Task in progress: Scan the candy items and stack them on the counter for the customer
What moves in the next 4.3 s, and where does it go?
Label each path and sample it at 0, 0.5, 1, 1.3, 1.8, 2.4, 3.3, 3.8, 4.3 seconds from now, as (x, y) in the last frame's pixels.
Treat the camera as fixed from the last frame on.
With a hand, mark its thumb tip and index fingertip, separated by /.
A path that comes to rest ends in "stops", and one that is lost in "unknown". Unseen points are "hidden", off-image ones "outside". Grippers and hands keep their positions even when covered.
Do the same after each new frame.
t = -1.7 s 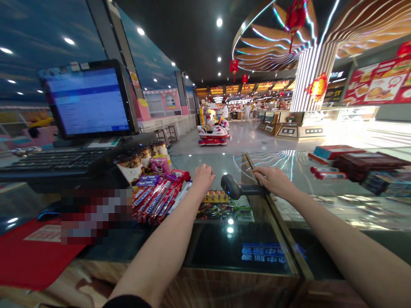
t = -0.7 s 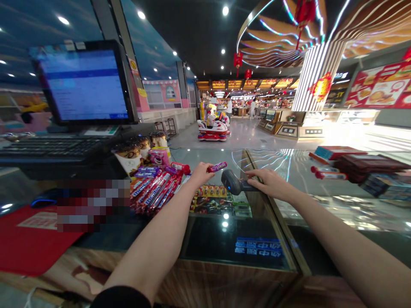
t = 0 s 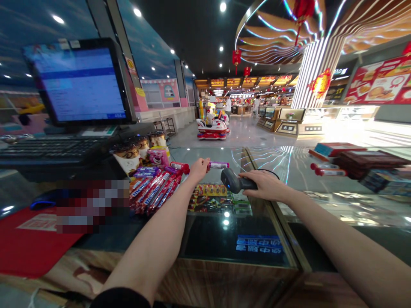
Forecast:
purple candy tube: (218, 165) (216, 163) (218, 161) (218, 162) (217, 162) (217, 162) (225, 159) (235, 159) (239, 155)
black handheld barcode scanner: (236, 181) (237, 179) (242, 175) (243, 176) (242, 176) (240, 183) stops
right hand: (244, 192)/(239, 176) (244, 189)/(240, 176) (250, 187)/(244, 177) (250, 187)/(245, 177) (250, 188)/(245, 177) (249, 194)/(244, 180) (250, 169)/(243, 160) (249, 165)/(242, 158) unknown

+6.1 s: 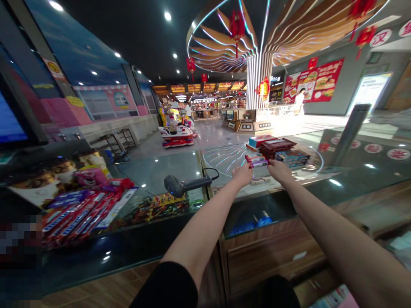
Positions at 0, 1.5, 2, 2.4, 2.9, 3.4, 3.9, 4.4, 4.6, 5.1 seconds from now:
red candy tube: (123, 183) (123, 183) (123, 183) (123, 183) (123, 183) (123, 183) (123, 183) (123, 183) (127, 184) (137, 187)
left hand: (251, 169)/(254, 168) (250, 174)/(254, 172) (237, 173)/(243, 170) unknown
right hand: (268, 166)/(265, 164) (268, 168)/(264, 163) (264, 172)/(259, 167) (263, 172)/(259, 169) (239, 170)/(236, 169) (212, 170)/(209, 169) (198, 172)/(195, 172) (193, 176)/(190, 177) stops

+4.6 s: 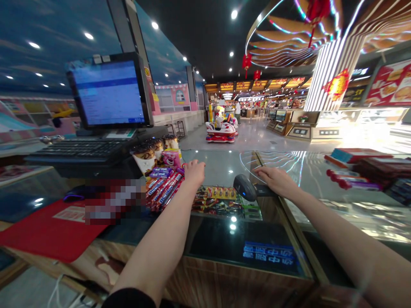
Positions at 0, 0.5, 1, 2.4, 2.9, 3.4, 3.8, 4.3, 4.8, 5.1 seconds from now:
red candy tube: (195, 168) (204, 171) (227, 159) (235, 164) (232, 165) (230, 165) (230, 164) (230, 164) (232, 163) (238, 163)
black handheld barcode scanner: (251, 188) (251, 188) (251, 188) (252, 188) (251, 187) (255, 178) (254, 178) (252, 186) stops
left hand: (200, 172)/(205, 165) (203, 158)/(204, 152) (216, 152)/(217, 150) (230, 164)/(228, 160) (226, 166)/(224, 162) (225, 166)/(223, 161) (225, 166)/(222, 161) (224, 166)/(222, 160) (227, 165)/(224, 159) (232, 165)/(230, 159)
right hand: (260, 173)/(253, 173) (262, 172)/(256, 172) (259, 170)/(255, 164) (260, 183)/(253, 171) (258, 197)/(251, 182) (260, 189)/(257, 177) (260, 190)/(257, 178) (259, 198)/(254, 183) (257, 175)/(250, 168) (254, 171)/(248, 161)

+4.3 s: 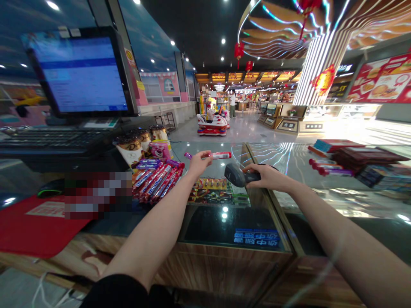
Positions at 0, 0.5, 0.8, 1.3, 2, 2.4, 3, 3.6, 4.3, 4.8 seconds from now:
red candy tube: (220, 156) (222, 155) (227, 155) (229, 152) (247, 146) (274, 148) (322, 157) (344, 175) (345, 172) (341, 176)
left hand: (214, 157)/(212, 152) (216, 156)/(214, 151) (222, 156)/(219, 151) (221, 152)/(217, 147) (230, 148)/(236, 144) (253, 151)/(260, 146) (299, 164)/(304, 157) (323, 180)/(328, 175) (324, 180)/(324, 171) (324, 181)/(323, 174)
right hand: (247, 187)/(242, 173) (245, 165)/(239, 159) (243, 162)/(237, 152) (243, 161)/(236, 152) (260, 150)/(252, 145) (287, 149)/(276, 146) (333, 159)/(323, 154) (351, 177)/(340, 172) (352, 179)/(346, 171) (351, 179)/(344, 171)

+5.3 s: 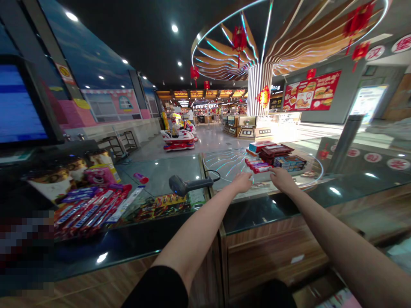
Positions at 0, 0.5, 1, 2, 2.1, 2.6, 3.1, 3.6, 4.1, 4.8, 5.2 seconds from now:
purple candy tube: (141, 178) (141, 178) (141, 178) (141, 178) (141, 178) (140, 181) (160, 181) (164, 181) (179, 179) (185, 179) (186, 177)
left hand: (251, 182)/(253, 181) (238, 176)/(243, 173) (216, 168)/(222, 164) (154, 177)/(161, 173) (149, 180)/(156, 175) (145, 185)/(151, 181) (160, 185)/(160, 168) (150, 186)/(155, 178) (167, 187)/(169, 178) (174, 186)/(176, 180) (173, 180)/(176, 176)
right hand: (272, 174)/(267, 171) (262, 171)/(258, 168) (239, 170)/(233, 165) (192, 173)/(186, 173) (189, 174)/(183, 175) (179, 176)/(172, 179) (173, 180)/(164, 180) (178, 179)/(167, 180) (190, 179)/(181, 177) (196, 180)/(189, 178) (196, 178)/(190, 177)

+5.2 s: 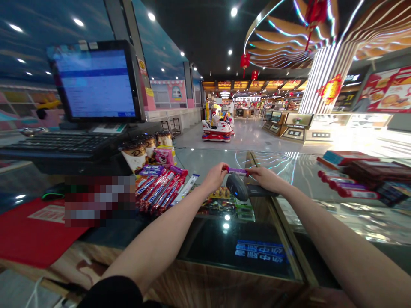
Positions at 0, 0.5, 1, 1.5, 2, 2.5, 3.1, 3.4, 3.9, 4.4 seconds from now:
purple candy tube: (236, 170) (237, 168) (231, 167) (228, 167) (227, 166) (226, 165) (226, 165) (226, 165) (231, 164) (235, 164)
left hand: (226, 171)/(230, 168) (229, 171)/(230, 163) (224, 170)/(224, 164) (222, 171)/(221, 164) (220, 171)/(220, 163) (219, 170)/(220, 162) (220, 169)/(219, 163) (220, 169)/(218, 162) (224, 168)/(223, 160) (226, 165)/(222, 160)
right hand: (252, 176)/(243, 172) (252, 169)/(244, 166) (260, 205)/(246, 188) (254, 198)/(245, 185) (251, 194)/(242, 180) (251, 195)/(242, 181) (252, 198)/(242, 183) (249, 195)/(241, 181) (248, 171)/(242, 163) (249, 167)/(242, 164)

